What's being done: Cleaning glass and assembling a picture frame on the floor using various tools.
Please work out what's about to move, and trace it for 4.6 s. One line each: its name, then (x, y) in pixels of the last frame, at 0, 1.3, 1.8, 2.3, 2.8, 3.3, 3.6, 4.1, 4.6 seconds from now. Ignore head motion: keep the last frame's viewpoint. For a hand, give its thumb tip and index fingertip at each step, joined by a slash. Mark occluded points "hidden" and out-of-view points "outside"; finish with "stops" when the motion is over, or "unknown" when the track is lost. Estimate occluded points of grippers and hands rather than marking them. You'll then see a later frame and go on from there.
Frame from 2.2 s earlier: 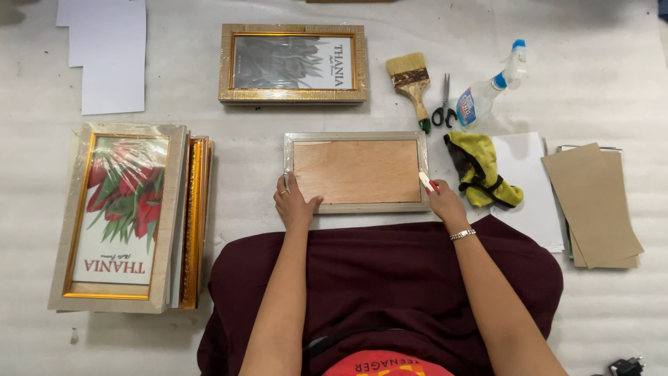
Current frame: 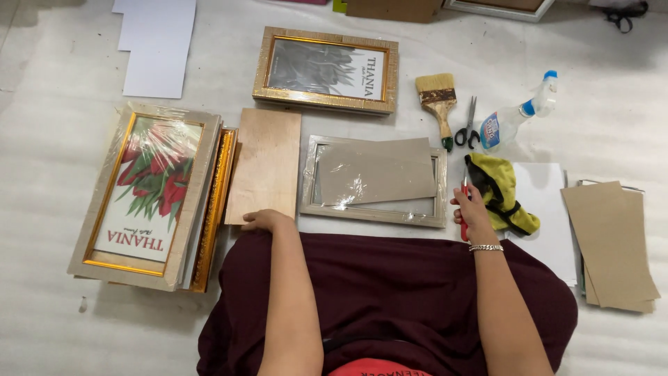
red utility knife: (464, 204) (428, 195) (403, 205) (462, 188) (461, 196) stops
gray-brown cardboard sheet: (376, 171) (376, 171) (376, 171) (376, 171) (376, 171) (388, 172) (442, 164) (616, 214) (600, 237)
clear plastic wrap: (350, 188) (350, 188) (356, 186) (347, 183) (349, 186) (341, 178) (317, 163) (314, 156) (313, 153)
left hand: (263, 218)/(257, 216) (305, 182)/(294, 173) (375, 219)/(383, 197) (366, 214)/(374, 192) (363, 213)/(368, 192) (361, 197)/(360, 178) (323, 173)/(300, 158) (322, 174)/(303, 157) (323, 174)/(306, 156)
right hand: (457, 189)/(466, 183) (426, 204)/(431, 189) (400, 217)/(400, 205) (453, 199)/(467, 188) (417, 200)/(431, 185) (431, 188)/(437, 178) (505, 183)/(511, 173) (620, 276)/(627, 277) (634, 284)/(646, 297)

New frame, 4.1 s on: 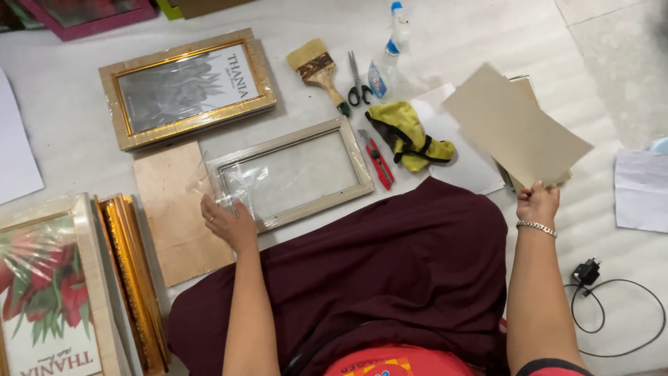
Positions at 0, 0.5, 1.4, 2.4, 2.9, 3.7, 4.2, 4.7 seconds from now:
gray-brown cardboard sheet: (517, 127) (511, 156) stops
clear plastic wrap: (221, 186) (221, 183) (156, 201) (162, 229) stops
wide wooden paintbrush: (317, 71) (317, 71) (317, 71) (317, 71) (317, 71) (320, 81) (352, 151) (367, 160)
left hand: (236, 203)/(206, 195) (237, 203)/(209, 193) (155, 222)/(152, 210) (191, 217)/(186, 208) (238, 223)/(234, 216) (233, 218)/(228, 213) (235, 216)/(231, 211) (240, 221)/(224, 211)
right hand: (539, 180)/(545, 177) (553, 181)/(565, 187) (364, 172)/(368, 155) (394, 152)/(401, 134) (389, 153)/(389, 134) (340, 116)/(338, 107) (361, 119)/(368, 99) (349, 161)/(352, 148)

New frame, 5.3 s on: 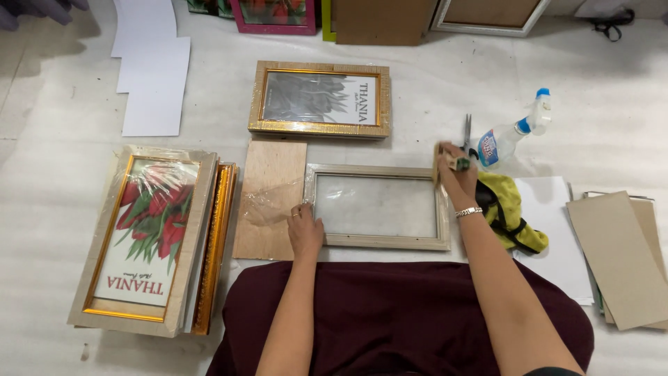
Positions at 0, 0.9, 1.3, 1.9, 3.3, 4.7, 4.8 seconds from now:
wide wooden paintbrush: (451, 161) (452, 216) (407, 221) (345, 217) (325, 166) (427, 175) (400, 208)
left hand: (320, 223)/(311, 208) (319, 222)/(310, 208) (313, 218)/(310, 209) (296, 206)/(307, 209) stops
right hand: (434, 160)/(439, 154) (441, 222)/(440, 207) (398, 235)/(400, 226) (334, 228)/(336, 222) (322, 177)/(323, 172) (420, 182)/(417, 176) (402, 212)/(398, 207)

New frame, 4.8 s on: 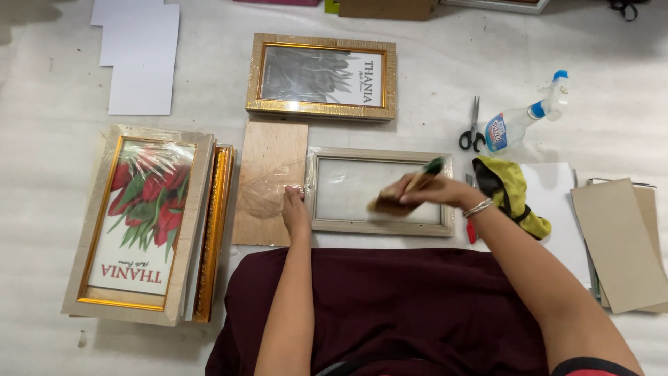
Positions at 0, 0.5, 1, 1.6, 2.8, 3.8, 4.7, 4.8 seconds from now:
wide wooden paintbrush: (403, 193) (384, 175) (360, 153) (336, 175) (448, 170) (379, 190) (459, 195) (446, 180)
right hand: (403, 197)/(398, 191) (384, 182)/(377, 179) (361, 164)/(357, 164) (332, 180)/(334, 178) (443, 181)/(446, 176) (373, 187)/(370, 172) (448, 205)/(456, 196) (442, 197)/(448, 188)

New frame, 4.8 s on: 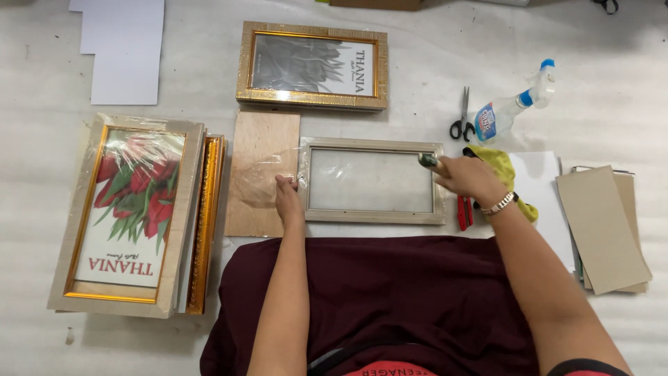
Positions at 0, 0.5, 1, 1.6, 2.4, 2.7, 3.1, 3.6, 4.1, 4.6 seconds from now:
wide wooden paintbrush: (438, 169) (329, 156) (350, 176) (394, 167) (426, 147) (430, 177) (379, 151) (372, 157) (385, 165) (414, 179)
right hand: (434, 185)/(440, 177) (324, 165)/(319, 153) (343, 178)/(341, 169) (393, 167)/(388, 158) (422, 156)/(420, 149) (423, 176)/(425, 169) (376, 151)/(377, 135) (370, 157)/(374, 147) (395, 166)/(395, 156) (412, 180)/(417, 169)

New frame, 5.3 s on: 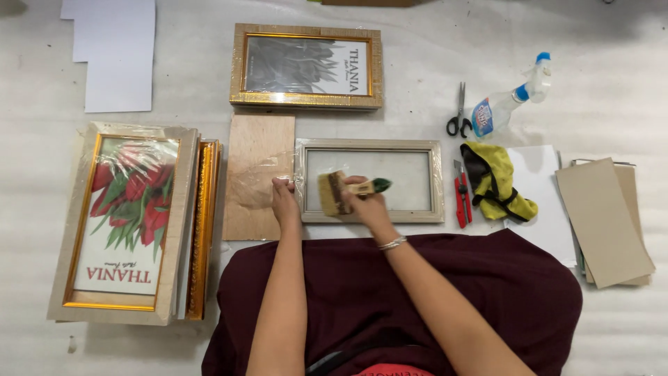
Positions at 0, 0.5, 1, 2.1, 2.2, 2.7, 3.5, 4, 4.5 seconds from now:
wide wooden paintbrush: (345, 192) (430, 184) (411, 177) (445, 79) (440, 83) stops
glass cleaner spray bottle: (504, 104) (504, 104) (504, 104) (504, 104) (504, 104) (504, 104) (516, 106) (473, 196) (453, 200)
right hand: (340, 194)/(343, 181) (445, 177)/(445, 167) (414, 174)/(412, 159) (422, 111)/(421, 94) (418, 121)/(415, 103) (508, 111)/(519, 108) (511, 104)/(535, 94) (450, 165)/(456, 169) (426, 180)/(439, 183)

